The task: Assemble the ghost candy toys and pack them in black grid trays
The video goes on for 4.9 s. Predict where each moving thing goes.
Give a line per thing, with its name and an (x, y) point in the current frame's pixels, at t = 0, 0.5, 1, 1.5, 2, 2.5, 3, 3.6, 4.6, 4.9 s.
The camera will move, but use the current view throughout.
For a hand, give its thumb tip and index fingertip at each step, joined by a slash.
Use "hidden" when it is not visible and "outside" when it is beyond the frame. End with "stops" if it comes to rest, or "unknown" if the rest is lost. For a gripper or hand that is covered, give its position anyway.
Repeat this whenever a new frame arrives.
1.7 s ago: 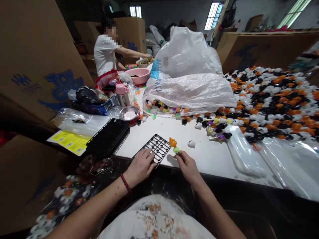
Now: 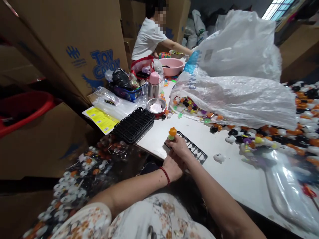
orange pumpkin candy toy with green collar: (172, 134) (174, 135) (170, 138) (167, 135) (165, 132) (167, 134) stops
black ghost candy toy with purple collar: hidden hidden hidden hidden (261, 151) (242, 146) (196, 136) (180, 131) (175, 130) (175, 131)
left hand: (186, 163)/(189, 154) (176, 159)/(178, 161) (172, 141)/(172, 137) (170, 140)/(168, 139) (169, 140)/(168, 138) (169, 142)/(168, 140) (169, 143)/(168, 143) (169, 143)/(169, 142) stops
right hand: (168, 141)/(168, 140) (167, 142)/(169, 143) (169, 143)/(167, 141) (168, 143)/(166, 142) (240, 150)/(238, 148) (229, 152)/(234, 154) (189, 145)/(187, 144) (173, 137)/(173, 136) (172, 138)/(171, 138) (171, 138)/(171, 138)

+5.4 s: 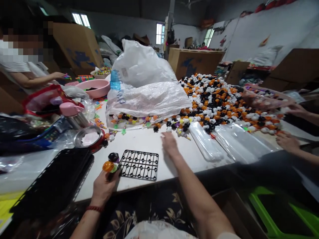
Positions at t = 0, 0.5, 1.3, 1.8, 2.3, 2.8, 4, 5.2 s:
white ghost candy toy: hidden (162, 135) (119, 151) (114, 154) stops
black witch-hat candy toy: hidden (149, 145) (149, 145) (149, 145) (149, 145) (150, 141) (133, 143) (135, 144)
right hand: (162, 138)/(160, 135) (167, 141)/(165, 142) (123, 158)/(123, 157) (124, 159)/(122, 159) (125, 160)/(123, 159) (145, 148)/(147, 148) (132, 150)/(133, 152) (133, 152)/(135, 150)

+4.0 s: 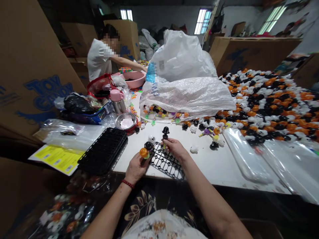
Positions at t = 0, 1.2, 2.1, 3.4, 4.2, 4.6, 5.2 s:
black plastic grid tray: (167, 161) (170, 160) (167, 154) stops
black witch-hat candy toy: (165, 133) (166, 136) (156, 137) (151, 131) stops
white ghost candy toy with yellow collar: hidden hidden hidden (221, 130) (169, 155) (160, 150) (152, 152)
left hand: (149, 159)/(148, 157) (149, 158)/(148, 156) (139, 137)/(144, 131) (166, 169)/(167, 157) (163, 170)/(163, 169) (142, 161)/(143, 156) (145, 155)/(146, 154)
right hand: (163, 141)/(162, 143) (161, 142)/(164, 141) (156, 142)/(156, 141) (219, 134)/(217, 130) (164, 166)/(167, 161) (154, 157)/(156, 156) (152, 156)/(150, 157)

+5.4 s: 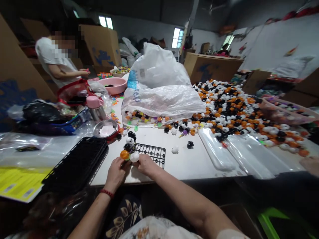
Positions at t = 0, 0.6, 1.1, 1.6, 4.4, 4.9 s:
white ghost candy toy with yellow collar: (135, 157) (135, 167) (138, 165) (138, 159) (140, 160) (142, 160)
left hand: (129, 162)/(129, 160) (124, 165)/(124, 161) (136, 171)/(137, 162) (137, 165)/(136, 163) unknown
right hand: (134, 165)/(132, 163) (164, 143)/(160, 140) (140, 160)/(134, 158) (136, 171)/(136, 167) (144, 163)/(142, 158) (181, 131)/(184, 133)

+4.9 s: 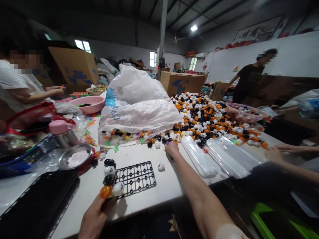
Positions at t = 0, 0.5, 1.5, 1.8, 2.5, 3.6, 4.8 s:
black ghost candy toy with purple collar: (169, 141) (167, 143) (130, 173) (130, 174) (125, 173) hidden hidden
left hand: (114, 200)/(113, 191) (114, 200)/(114, 192) (103, 211)/(102, 203) (95, 205)/(94, 197) (122, 192)/(127, 174) (127, 184)/(128, 173) (123, 183)/(126, 171)
right hand: (165, 145)/(168, 146) (166, 146)/(167, 145) (139, 176)/(138, 174) (139, 177)/(138, 175) (127, 184)/(123, 183) unknown

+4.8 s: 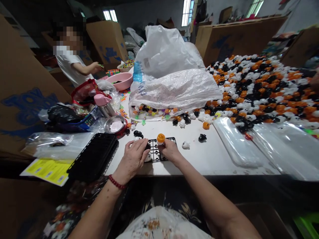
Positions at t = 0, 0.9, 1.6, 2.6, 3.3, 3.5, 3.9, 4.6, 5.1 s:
black plastic grid tray: (159, 150) (159, 150) (159, 150) (159, 150) (159, 150) (159, 150) (164, 150) (139, 141) (139, 143)
orange pumpkin candy toy: (161, 140) (148, 141) hidden hidden (150, 139) stops
white ghost candy toy with yellow collar: (219, 114) (219, 114) (217, 111) (160, 130) (150, 133) (150, 133) (120, 127) stops
left hand: (148, 150)/(150, 140) (151, 146)/(153, 136) (151, 147)/(152, 138) (150, 147)/(152, 137) (150, 146)/(152, 136) (150, 147)/(151, 135) (171, 169)/(172, 157) (150, 151)/(147, 142) (174, 130)/(170, 123)
right hand: (159, 146)/(158, 146) (149, 148)/(147, 146) (210, 117)/(210, 119) (154, 138)/(155, 138) (151, 140)/(149, 140) (151, 139)/(150, 140) (161, 127)/(159, 123) (178, 124)/(177, 124) (176, 112)/(176, 115)

